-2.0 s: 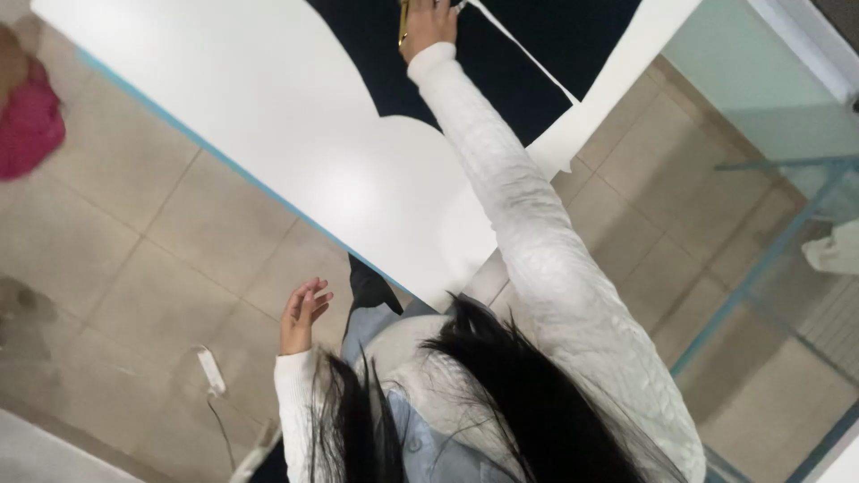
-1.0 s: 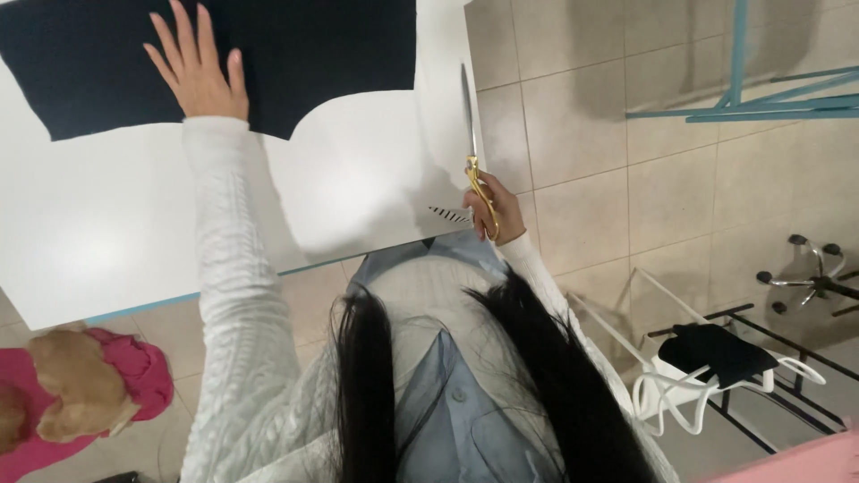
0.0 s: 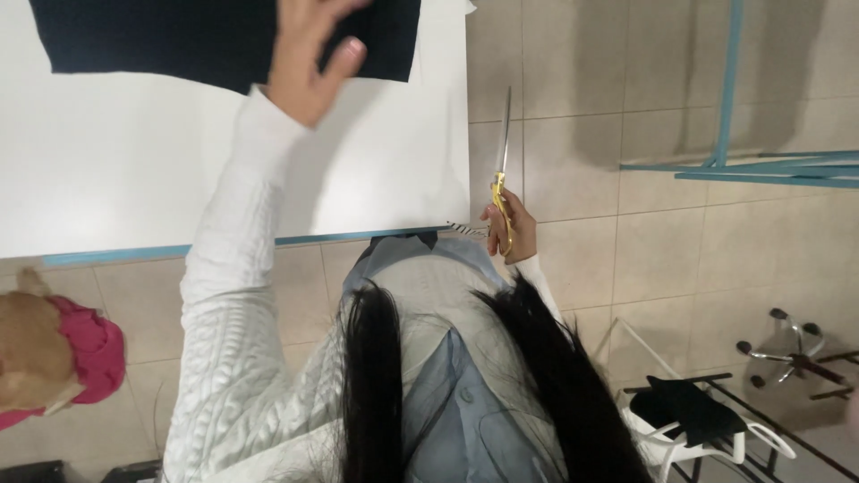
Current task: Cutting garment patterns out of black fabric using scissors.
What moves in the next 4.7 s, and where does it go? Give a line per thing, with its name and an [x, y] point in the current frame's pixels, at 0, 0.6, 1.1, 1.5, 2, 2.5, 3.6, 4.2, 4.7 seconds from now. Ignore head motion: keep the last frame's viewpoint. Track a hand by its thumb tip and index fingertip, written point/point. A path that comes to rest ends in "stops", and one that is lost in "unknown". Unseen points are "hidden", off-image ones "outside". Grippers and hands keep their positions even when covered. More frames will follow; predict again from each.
gold-handled scissors: [501, 181] [488, 182] [438, 200] [385, 165] [252, 273] [210, 330] [184, 187] outside [242, 6]
left hand: [358, 53]/[362, 9] outside outside [191, 59]/[179, 27] [132, 186]/[118, 156] [15, 291]/[5, 265] outside outside outside
right hand: [490, 207]/[493, 188] [480, 209]/[483, 189] [428, 225]/[440, 205] [353, 200]/[382, 182] [234, 307]/[259, 276] [184, 352]/[217, 333] [165, 173]/[188, 189] [236, 4]/outside [230, 3]/[239, 10]

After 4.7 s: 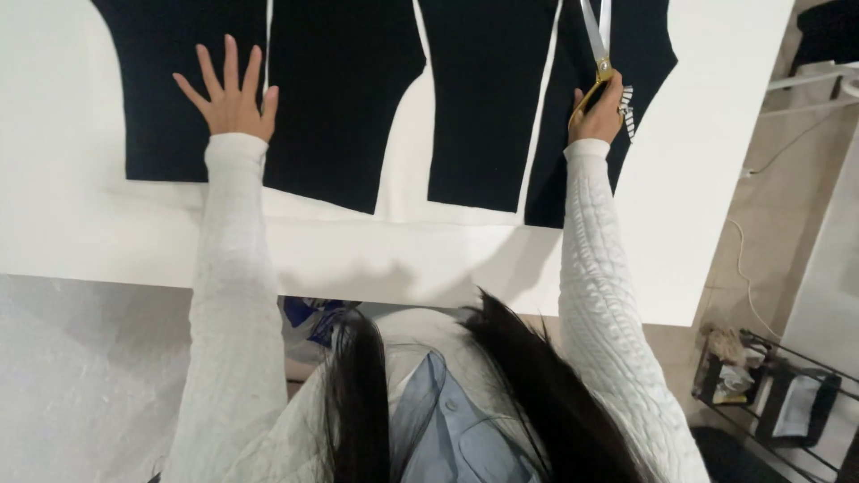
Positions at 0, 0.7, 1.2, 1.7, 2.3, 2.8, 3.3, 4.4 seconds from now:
gold-handled scissors: [603, 67] [655, 158] [654, 204] [512, 369] [492, 356] [492, 331] [495, 318] [500, 309]
left hand: [279, 84]/[260, 44] [354, 185]/[337, 151] [364, 197]/[346, 186] [453, 265]/[454, 242] [483, 307]/[488, 304] [480, 312]/[487, 310] stops
right hand: [581, 87]/[617, 66] [631, 177]/[662, 156] [634, 197]/[672, 187] [504, 394]/[504, 380] [491, 380]/[476, 383] [487, 352]/[478, 364] [494, 338]/[480, 351] [499, 328]/[487, 344]

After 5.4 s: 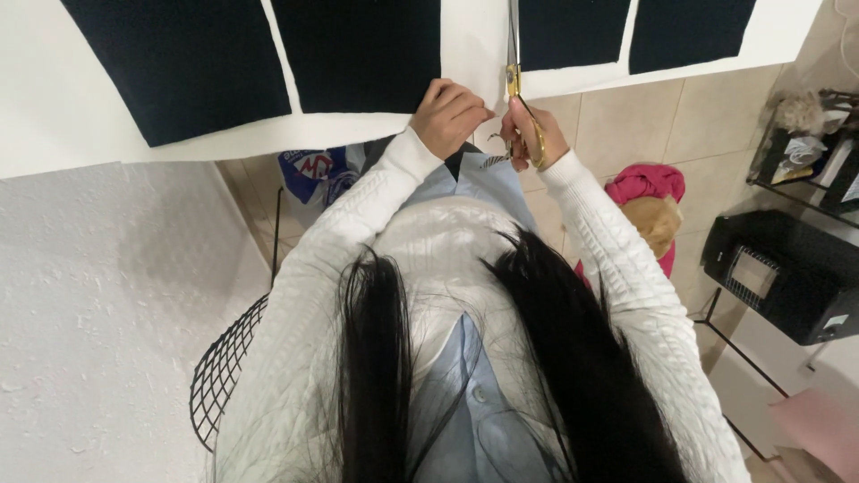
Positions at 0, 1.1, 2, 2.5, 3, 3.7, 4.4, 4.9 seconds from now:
gold-handled scissors: [513, 74] [517, 21] outside outside outside outside outside outside
left hand: [485, 115]/[486, 112] [482, 118]/[489, 115] [482, 116]/[492, 114] [484, 115]/[494, 111] [489, 112]/[494, 107] [472, 123]/[480, 128] [490, 116]/[488, 117] [492, 118]/[491, 116]
right hand: [516, 93]/[512, 133] [519, 45]/[521, 92] outside/[525, 34] outside/[535, 9] outside outside outside outside

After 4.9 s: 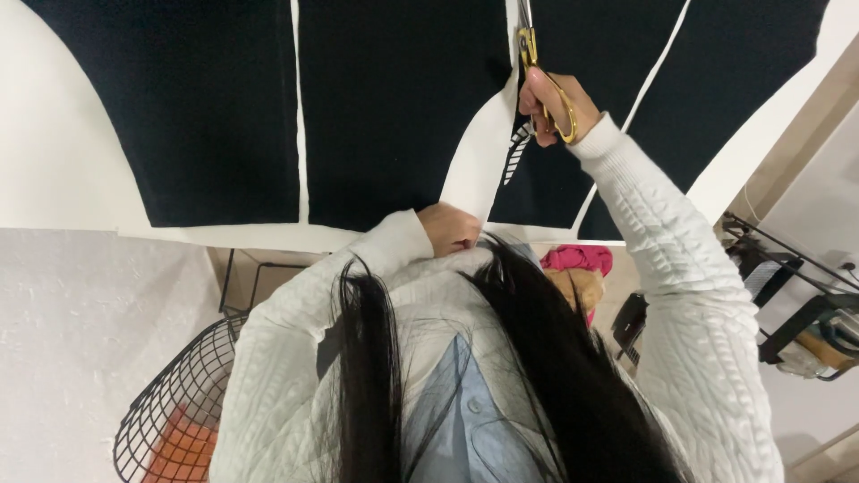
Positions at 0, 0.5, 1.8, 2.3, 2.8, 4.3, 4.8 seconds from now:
gold-handled scissors: [528, 43] [527, 19] [566, 235] [552, 249] [576, 282] [552, 253] [555, 245]
right hand: [536, 73]/[533, 112] [536, 49]/[533, 92] [556, 258]/[540, 267] [540, 275]/[527, 286] [565, 304]/[544, 308] [543, 275]/[532, 284] [545, 268]/[535, 279]

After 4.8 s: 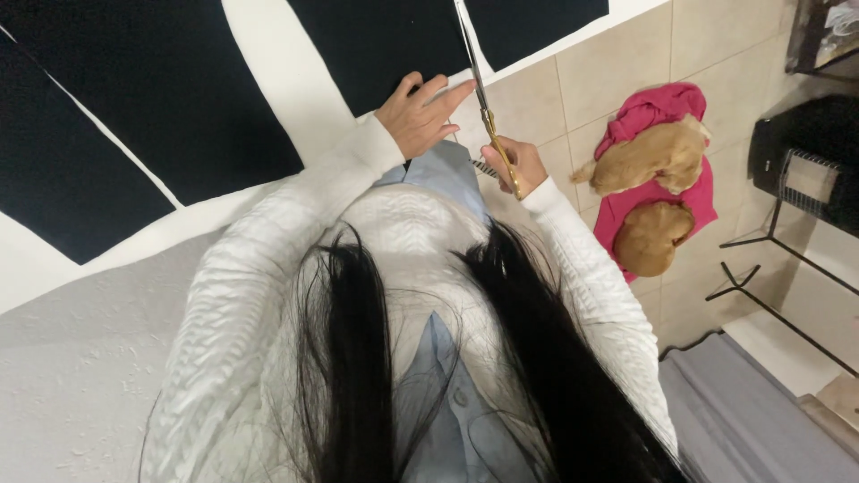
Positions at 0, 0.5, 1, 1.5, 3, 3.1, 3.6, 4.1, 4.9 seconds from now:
gold-handled scissors: [487, 117] [484, 103] [484, 89] [485, 95] [483, 51] [483, 47] [475, 51] [473, 53] [468, 10]
left hand: [456, 131]/[470, 83] [458, 135]/[474, 88] [461, 140]/[474, 92] [461, 139]/[477, 91] [464, 142]/[480, 107] [463, 137]/[478, 104] [436, 105]/[458, 66] [424, 114]/[447, 81] [429, 114]/[454, 81]
right hand: [483, 149]/[492, 168] [485, 134]/[487, 156] [483, 119]/[485, 144] [483, 123]/[487, 148] [485, 77]/[488, 112] [483, 76]/[491, 112] [475, 82]/[475, 116] [469, 82]/[476, 114] [462, 42]/[472, 81]

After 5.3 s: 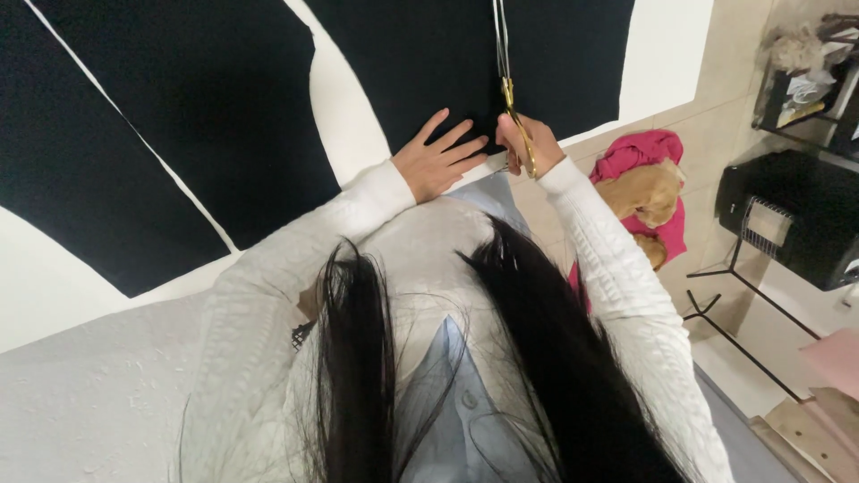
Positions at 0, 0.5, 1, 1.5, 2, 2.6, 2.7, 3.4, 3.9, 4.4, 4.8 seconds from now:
gold-handled scissors: [507, 89] [505, 76] [499, 55] [491, 35] [484, 15] outside outside outside outside outside outside
left hand: [462, 178]/[486, 158] [459, 103]/[472, 70] [457, 105]/[461, 67] [451, 107]/[453, 69] [447, 111]/[446, 75] [449, 111]/[446, 75] [448, 111]/[445, 75] [450, 110]/[447, 76] stops
right hand: [504, 118]/[505, 147] [507, 104]/[502, 136] [503, 82]/[495, 122] [489, 65]/[485, 110] [481, 46]/[476, 90] [477, 27]/[475, 77] [474, 27]/[477, 78] outside/[470, 49] outside/[467, 24] outside/[469, 5] outside

